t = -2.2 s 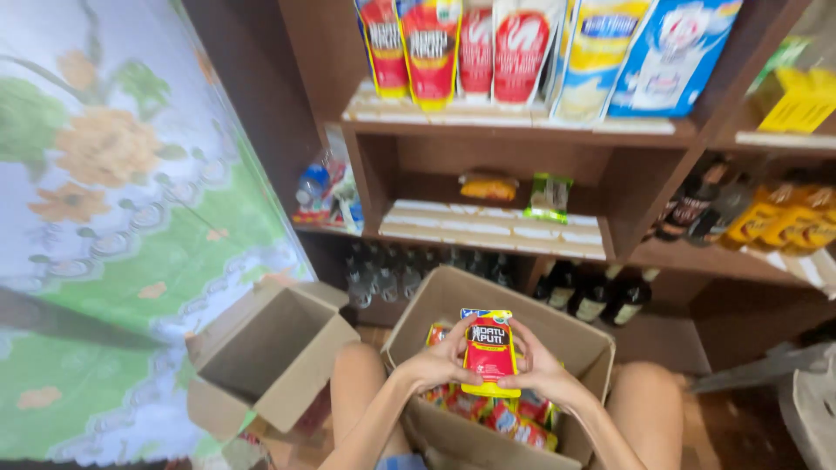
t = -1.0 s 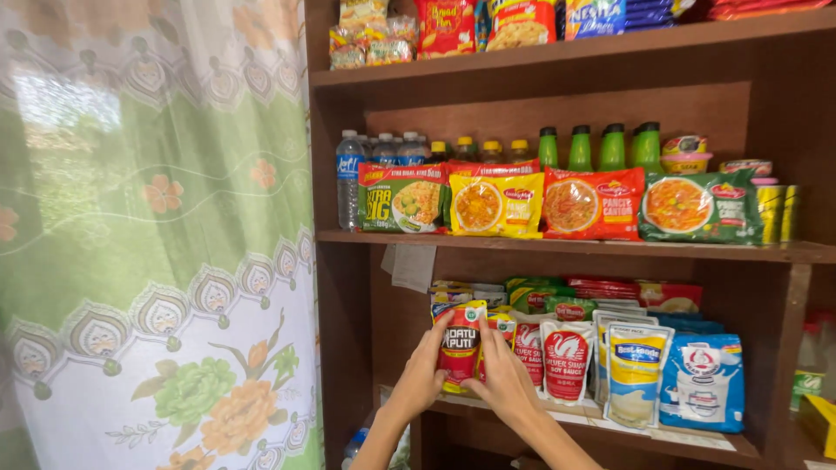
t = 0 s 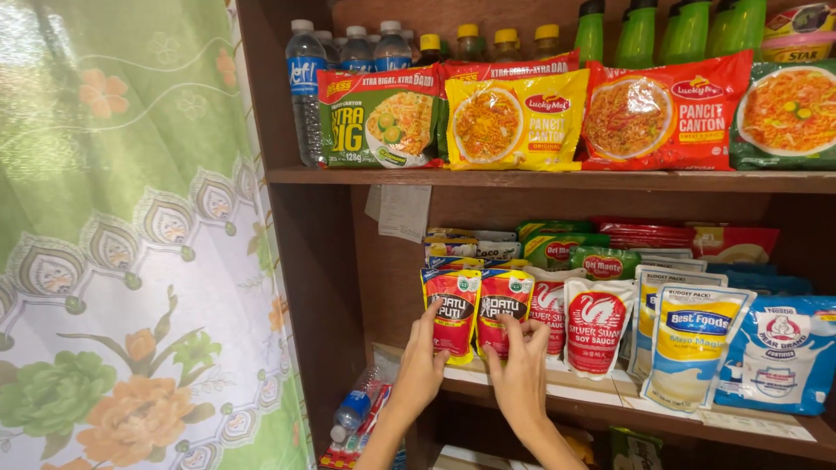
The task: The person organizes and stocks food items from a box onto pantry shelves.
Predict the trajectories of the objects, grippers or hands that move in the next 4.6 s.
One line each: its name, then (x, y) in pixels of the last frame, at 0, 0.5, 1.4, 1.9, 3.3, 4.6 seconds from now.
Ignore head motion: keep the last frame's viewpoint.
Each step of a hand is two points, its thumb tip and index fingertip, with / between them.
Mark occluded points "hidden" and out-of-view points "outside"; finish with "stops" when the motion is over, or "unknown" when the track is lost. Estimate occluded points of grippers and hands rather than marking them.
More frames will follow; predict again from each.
red and yellow Datu Puti pouch: (451, 315) (453, 311) (449, 289) stops
left hand: (446, 353)/(438, 300) (445, 349)/(439, 297) outside outside unknown
right hand: (488, 347)/(504, 318) (485, 346)/(500, 314) outside outside unknown

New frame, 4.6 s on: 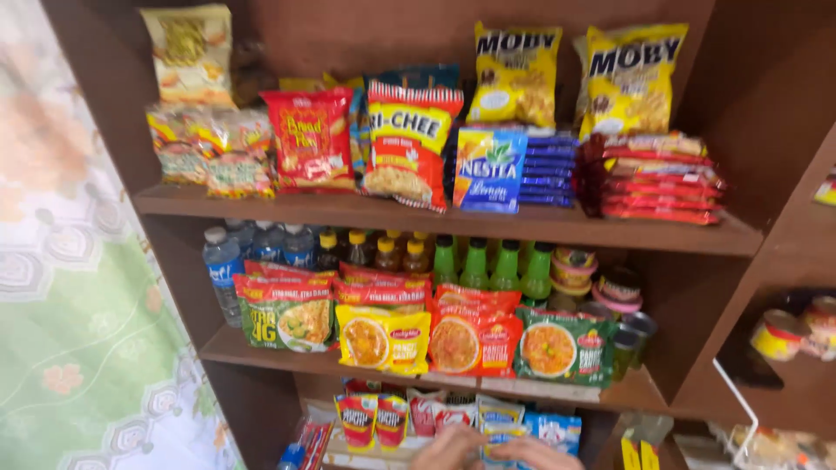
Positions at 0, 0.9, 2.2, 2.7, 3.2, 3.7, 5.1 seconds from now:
left hand: (471, 457)/(480, 441) (411, 171)/(389, 125) (296, 164)/(274, 114) (288, 171)/(267, 125) (221, 185)/(199, 145) (203, 182)/(192, 143) (152, 100)/(144, 77)
right hand: outside (424, 178)/(436, 129) (315, 173)/(308, 119) (297, 179)/(299, 127) (226, 188)/(215, 145) (230, 179)/(215, 143) (160, 79)/(197, 31)

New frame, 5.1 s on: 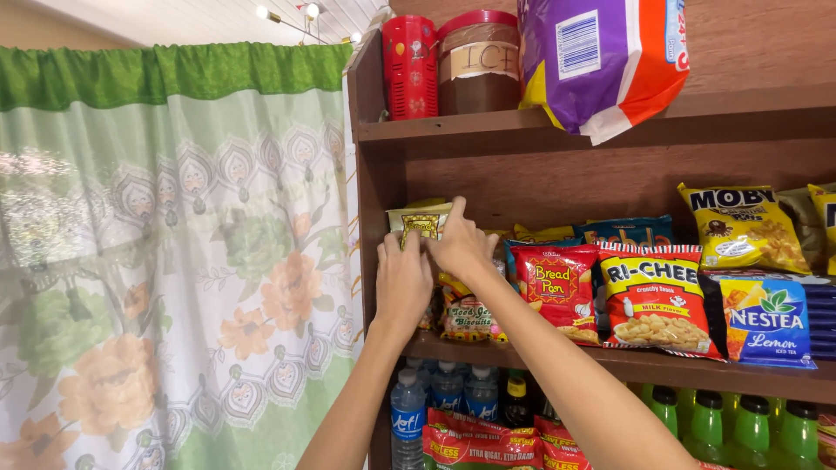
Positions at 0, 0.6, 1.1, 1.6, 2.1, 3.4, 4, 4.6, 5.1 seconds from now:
cream Bread Pan snack bag: (422, 230) (464, 222) (704, 281) outside (754, 168) (612, 202) (629, 198) (658, 198) (658, 198)
left hand: (422, 255)/(418, 237) (434, 282)/(424, 264) (710, 279)/(667, 250) outside/(828, 239) (754, 176)/(757, 149) (589, 205)/(569, 173) (737, 198)/(726, 187) outside outside
right hand: (424, 239)/(456, 204) (489, 244)/(528, 203) (752, 267)/(765, 232) outside (826, 174)/(800, 170) (701, 224)/(667, 210) outside outside outside

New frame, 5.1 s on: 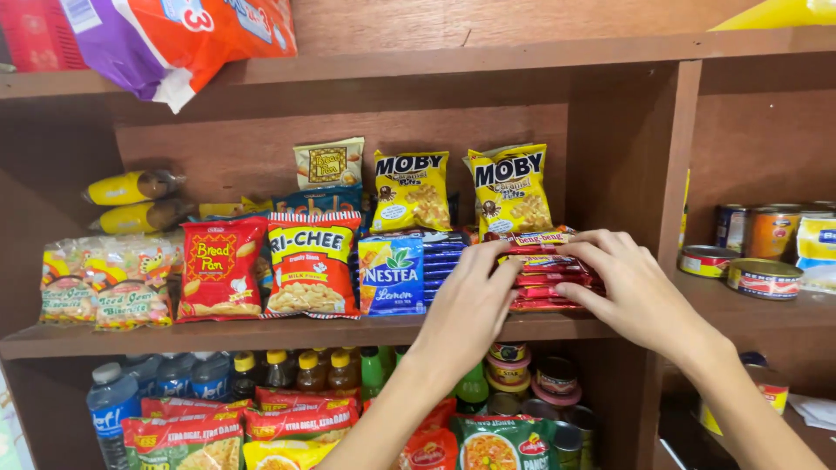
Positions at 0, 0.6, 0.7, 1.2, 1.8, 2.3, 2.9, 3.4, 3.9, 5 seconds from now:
dark green Pancit Canton noodle pack: (507, 448) (507, 448) (507, 448) outside outside outside outside outside outside outside
left hand: (510, 296)/(514, 261) (552, 339)/(552, 316) (548, 413)/(548, 394) outside/(517, 440) outside/(576, 449) outside/(616, 465) outside/(534, 433) outside/(531, 444) stops
right hand: (564, 290)/(567, 250) (585, 329)/(586, 289) (600, 392)/(602, 378) outside/(546, 433) outside/(599, 453) outside (590, 462)/(581, 427) (564, 454)/(562, 430) outside/(562, 449) (519, 410)/(536, 382)

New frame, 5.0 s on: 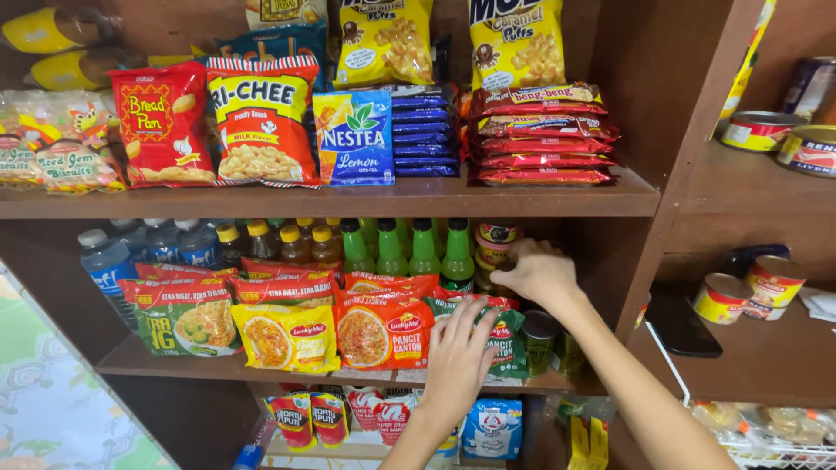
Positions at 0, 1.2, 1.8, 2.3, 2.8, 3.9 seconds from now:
left hand: (495, 348)/(493, 310) (478, 354)/(469, 314) (365, 365)/(353, 341) (371, 368)/(351, 328) (274, 364)/(259, 339) (139, 339)/(91, 313)
right hand: (494, 277)/(517, 251) (494, 332)/(496, 297) (386, 378)/(406, 316) (378, 364)/(398, 314) (302, 375)/(317, 328) (115, 347)/(129, 292)

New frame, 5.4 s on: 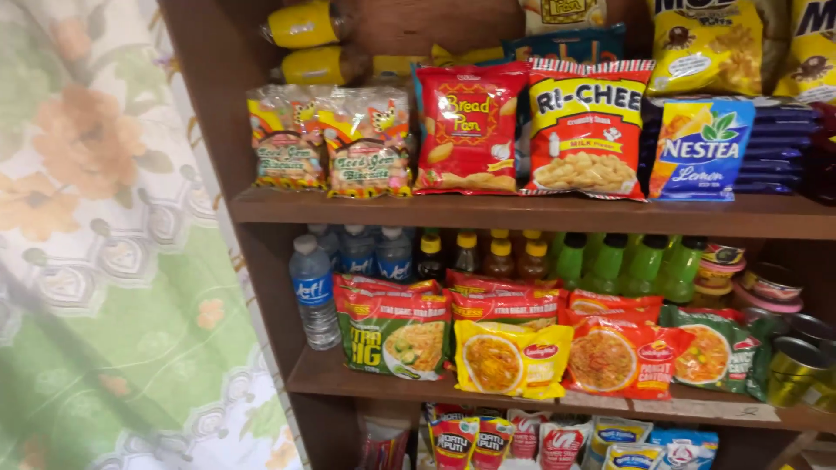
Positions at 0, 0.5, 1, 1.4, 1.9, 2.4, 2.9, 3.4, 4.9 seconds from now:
orange Pancit Canton noodle pack: (627, 359) (627, 359) (627, 359) (618, 368) (615, 359) (618, 368) (611, 364) (616, 361) (618, 382)

